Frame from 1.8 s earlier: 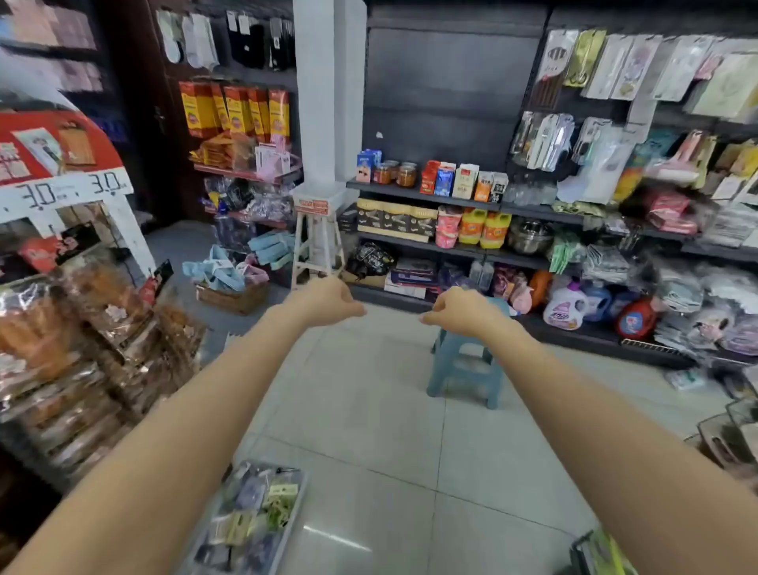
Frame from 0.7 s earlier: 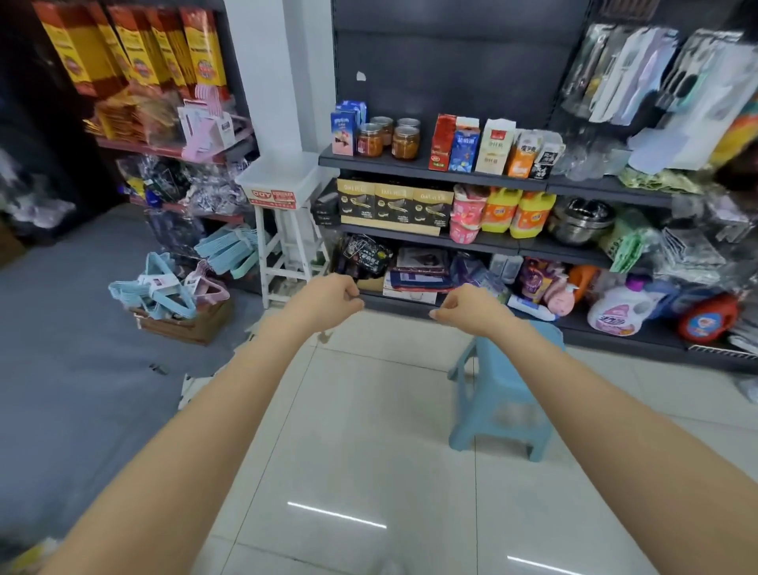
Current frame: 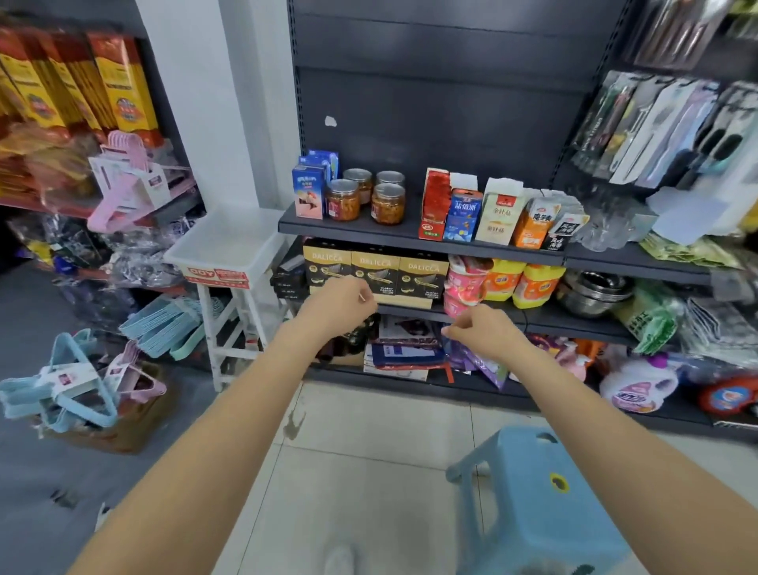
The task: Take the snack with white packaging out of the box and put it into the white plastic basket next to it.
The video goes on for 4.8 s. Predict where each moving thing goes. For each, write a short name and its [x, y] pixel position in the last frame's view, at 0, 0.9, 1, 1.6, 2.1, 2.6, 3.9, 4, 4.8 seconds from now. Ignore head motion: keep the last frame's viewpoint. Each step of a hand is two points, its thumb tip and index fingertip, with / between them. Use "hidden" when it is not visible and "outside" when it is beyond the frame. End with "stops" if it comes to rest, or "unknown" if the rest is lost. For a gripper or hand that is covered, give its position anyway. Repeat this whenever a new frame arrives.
white kelp snack packet: hidden hidden hidden hidden hidden hidden [571, 167] [574, 158] [563, 141]
left hand: [373, 300]/[372, 305] [484, 177]/[483, 181] [498, 172]/[498, 176] [528, 165]/[531, 162] [531, 181]/[535, 178] [538, 190]/[536, 191] [539, 180]/[539, 179] [544, 177]/[546, 174] [537, 139]/[538, 144]
right hand: [442, 327]/[450, 337] [518, 187]/[520, 199] [534, 181]/[534, 193] [559, 168]/[559, 177] [567, 182]/[564, 187] [562, 193]/[558, 192] [579, 156]/[574, 157] [583, 146]/[579, 147] [589, 136]/[580, 140]

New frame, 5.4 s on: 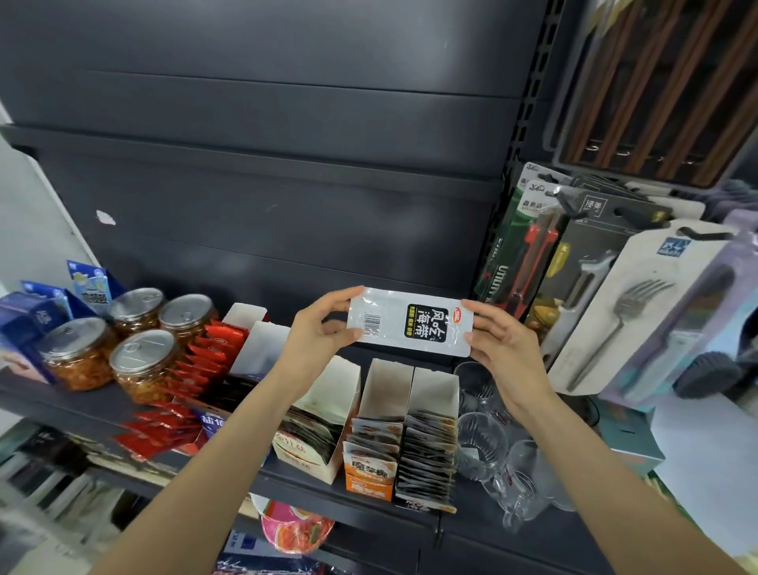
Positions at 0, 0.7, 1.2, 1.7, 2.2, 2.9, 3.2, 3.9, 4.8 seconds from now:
white kelp snack packet: [410, 321] [450, 354] [435, 384] [431, 389] [432, 389] [434, 389] [425, 391] stops
white kelp snack packet: hidden hidden hidden hidden hidden hidden hidden [432, 402] [429, 359]
left hand: [359, 331]/[363, 290] [385, 348]/[390, 340] [388, 361]/[403, 349] [384, 363]/[398, 357] [383, 359]/[394, 356] [387, 365]/[398, 351] [385, 374]/[398, 353] [380, 381]/[390, 354] [381, 344]/[388, 351]
right hand: [466, 333]/[460, 303] [477, 331]/[474, 331] [456, 357]/[445, 355] [455, 360]/[444, 362] [444, 368]/[440, 369] [447, 370]/[444, 357] [425, 403]/[425, 394] [448, 381]/[434, 377] [483, 363]/[471, 361]

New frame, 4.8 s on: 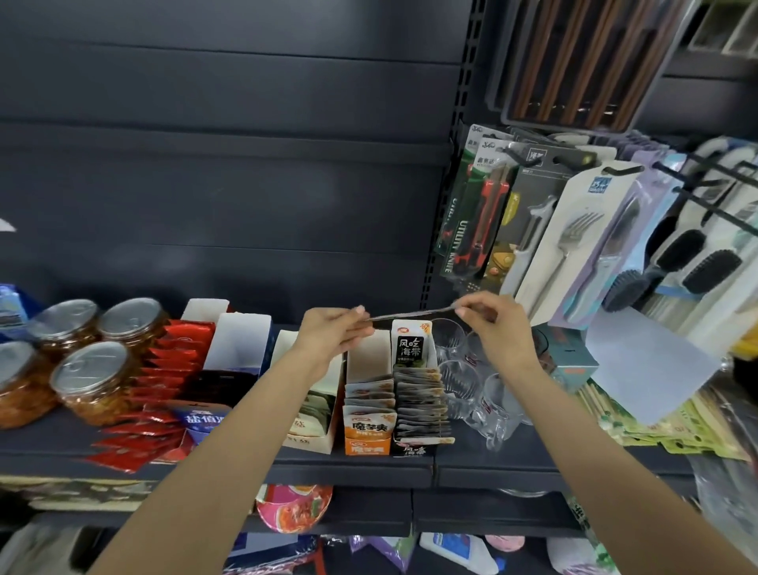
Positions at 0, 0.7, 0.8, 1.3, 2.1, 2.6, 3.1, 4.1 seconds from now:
white kelp snack packet: [411, 314] [402, 311] [403, 313] [421, 314] [415, 338] [409, 349] stops
left hand: [364, 309]/[370, 316] [360, 324]/[360, 282] [360, 326]/[360, 291] [362, 315]/[367, 315] [370, 340]/[376, 321] [373, 335]/[376, 319] [379, 348]/[369, 320] [386, 309]/[390, 319]
right hand: [459, 308]/[449, 308] [453, 325]/[449, 293] [462, 319]/[452, 296] [461, 300]/[455, 298] [425, 304]/[414, 301] [416, 315]/[411, 316] [412, 356]/[412, 350] [458, 273]/[449, 271]

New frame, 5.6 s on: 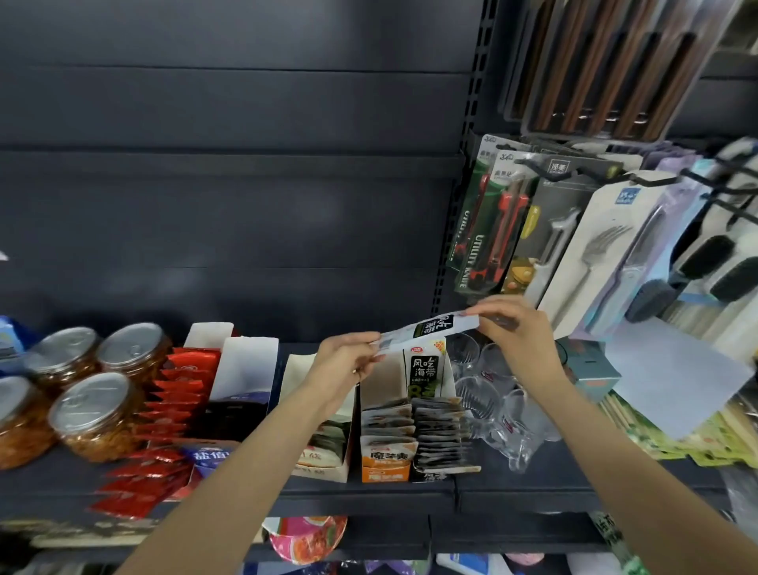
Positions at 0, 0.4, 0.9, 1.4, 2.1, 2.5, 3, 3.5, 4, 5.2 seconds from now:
white kelp snack packet: [424, 331] [453, 336] [430, 364] [423, 361] [425, 374] stops
white kelp snack packet: hidden hidden hidden hidden hidden [428, 395] [437, 338] [421, 322] [423, 332] [455, 328]
left hand: [375, 350]/[384, 339] [390, 344]/[384, 325] [410, 367]/[386, 344] [411, 368]/[384, 343] [378, 376]/[365, 336] [376, 379]/[368, 343] [394, 334]/[395, 336] [373, 334]/[373, 313] [373, 341]/[367, 287] [409, 366]/[390, 345]
right hand: [472, 320]/[464, 308] [479, 307]/[474, 305] [438, 336]/[429, 337] [436, 336]/[436, 336] [437, 389]/[429, 383] [445, 373]/[428, 378] [467, 297]/[459, 298] [478, 316]/[463, 304] [467, 330]/[465, 299] [465, 310]/[458, 306]

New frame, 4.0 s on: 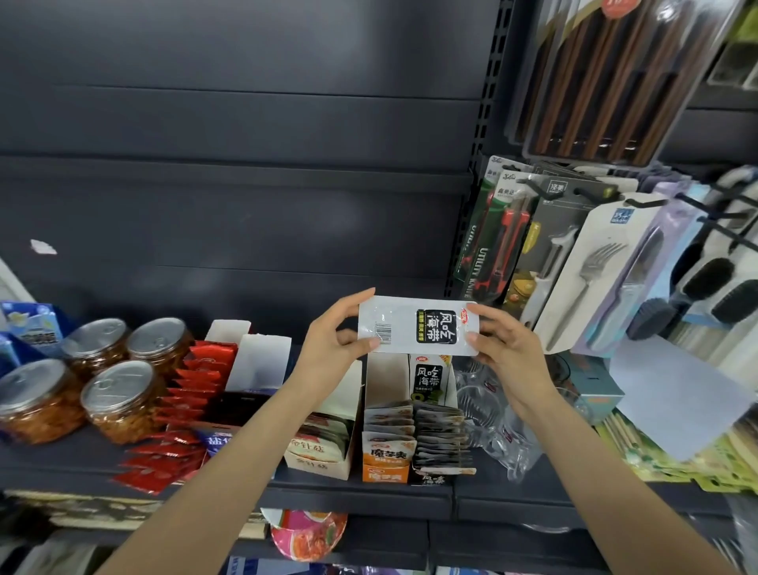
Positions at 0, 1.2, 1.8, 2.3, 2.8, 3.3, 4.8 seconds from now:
white kelp snack packet: [418, 326] [452, 324] [427, 352] [424, 357] [426, 371] stops
white kelp snack packet: hidden hidden hidden hidden hidden [436, 393] [424, 334]
left hand: [378, 341]/[375, 290] [412, 371]/[396, 350] [389, 364]/[389, 342] [390, 364]/[389, 340] [391, 394]/[395, 370] [386, 395]/[392, 393] [366, 340]/[376, 303]
right hand: [467, 336]/[466, 306] [467, 318]/[461, 315] [439, 348]/[432, 350] [435, 353]/[430, 343] [436, 395]/[427, 393] [452, 373]/[438, 375] [475, 344]/[471, 312]

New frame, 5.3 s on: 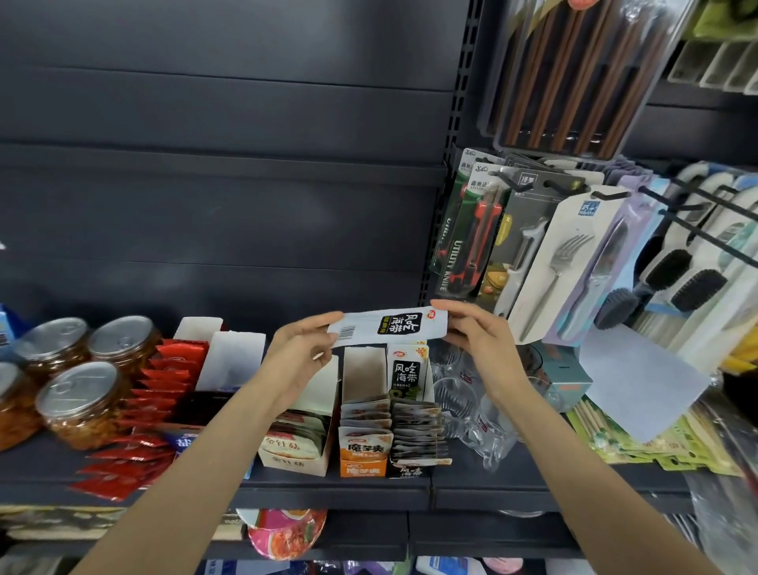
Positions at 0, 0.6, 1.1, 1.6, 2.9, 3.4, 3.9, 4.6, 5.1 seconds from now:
white kelp snack packet: [388, 326] [418, 341] [419, 352] [402, 361] [393, 373] stops
white kelp snack packet: hidden hidden hidden hidden [414, 369] [413, 332] [404, 328] [400, 338] [432, 351]
left hand: [335, 340]/[345, 316] [367, 359]/[363, 328] [369, 368]/[371, 337] [370, 367]/[371, 333] [348, 366]/[348, 338] [364, 327]/[372, 346] [358, 341]/[361, 304] [349, 350]/[356, 324] [360, 363]/[357, 332]
right hand: [454, 322]/[431, 304] [448, 329]/[443, 326] [442, 337]/[434, 335] [421, 339]/[417, 341] [422, 336]/[410, 332] [450, 311]/[443, 308] [459, 343]/[453, 319] [458, 346]/[440, 318] [460, 335]/[456, 334]

